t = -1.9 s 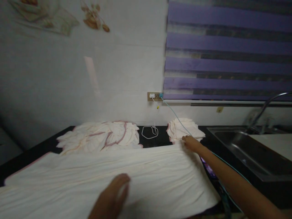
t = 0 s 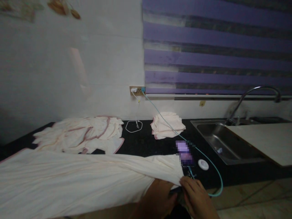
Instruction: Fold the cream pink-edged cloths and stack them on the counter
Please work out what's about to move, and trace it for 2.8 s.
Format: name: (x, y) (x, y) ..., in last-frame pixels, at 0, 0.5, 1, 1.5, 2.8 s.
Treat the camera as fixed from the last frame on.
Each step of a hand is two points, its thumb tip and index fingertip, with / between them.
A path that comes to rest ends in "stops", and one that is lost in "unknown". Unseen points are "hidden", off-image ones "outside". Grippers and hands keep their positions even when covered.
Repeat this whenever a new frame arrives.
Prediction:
large cream pink-edged cloth: (87, 184) (85, 183) (80, 185) (83, 189) (77, 188)
left hand: (176, 196)/(179, 186) (149, 176)/(151, 177) (146, 188)/(144, 186) (140, 192)/(137, 191) (104, 191)/(109, 182)
right hand: (188, 193)/(179, 184) (177, 177)/(171, 172) (164, 158)/(162, 153) (164, 158)/(162, 151) (164, 158)/(162, 155)

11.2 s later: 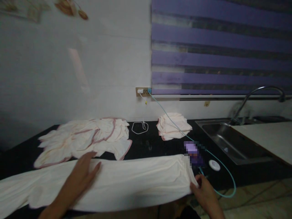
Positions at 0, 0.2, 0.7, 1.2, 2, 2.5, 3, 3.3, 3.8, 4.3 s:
large cream pink-edged cloth: (103, 184) (101, 183) (113, 180) (113, 184) (95, 184) (77, 190) (72, 193) (75, 188) (103, 178) (102, 180)
left hand: (100, 163)/(102, 156) (152, 156)/(152, 151) (189, 155)/(188, 154) (196, 159)/(190, 157) (178, 152)/(180, 145) (147, 162)/(145, 153) (140, 169)/(140, 156) (144, 171)/(145, 159) (159, 169)/(159, 157) (158, 175)/(160, 161)
right hand: (193, 184)/(195, 183) (194, 185)/(196, 184) (196, 183)/(198, 183) (197, 182)/(204, 180) (182, 180)/(183, 172) (147, 194)/(142, 184) (145, 186)/(140, 179) (149, 170)/(147, 161) (163, 169)/(161, 159) (188, 177)/(192, 172)

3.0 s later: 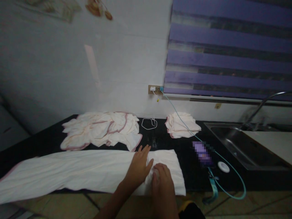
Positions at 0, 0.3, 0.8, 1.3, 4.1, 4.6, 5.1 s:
large cream pink-edged cloth: (96, 171) (96, 168) (118, 163) (117, 165) (128, 166) (123, 164) (125, 164)
left hand: (151, 160)/(150, 148) (153, 162)/(154, 152) (167, 163)/(168, 152) (167, 167)/(169, 155) unknown
right hand: (157, 175)/(152, 167) (159, 162)/(156, 154) (172, 162)/(170, 153) (196, 172)/(200, 169) (171, 157)/(170, 153) (173, 157)/(173, 154) (177, 153)/(182, 144)

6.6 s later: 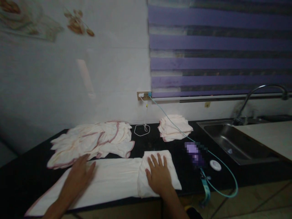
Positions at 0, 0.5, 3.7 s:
large cream pink-edged cloth: (116, 179) (124, 181) (137, 174)
right hand: (146, 170)/(148, 158) (159, 169)/(158, 158) (170, 160)/(169, 159)

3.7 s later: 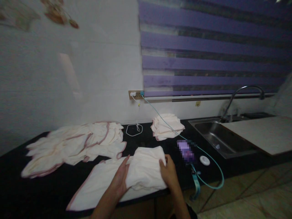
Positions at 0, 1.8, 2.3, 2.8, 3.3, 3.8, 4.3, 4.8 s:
large cream pink-edged cloth: (128, 176) (143, 175) (148, 176) (146, 174) (150, 171) (147, 173) stops
left hand: (134, 159)/(141, 160) (135, 152)/(135, 149) (148, 163)/(149, 155) (148, 169)/(149, 158) (145, 174)/(153, 160) (154, 180)/(153, 161) (145, 158)/(147, 152) (143, 153)/(145, 154)
right hand: (162, 159)/(161, 158) (135, 175)/(136, 159) unknown

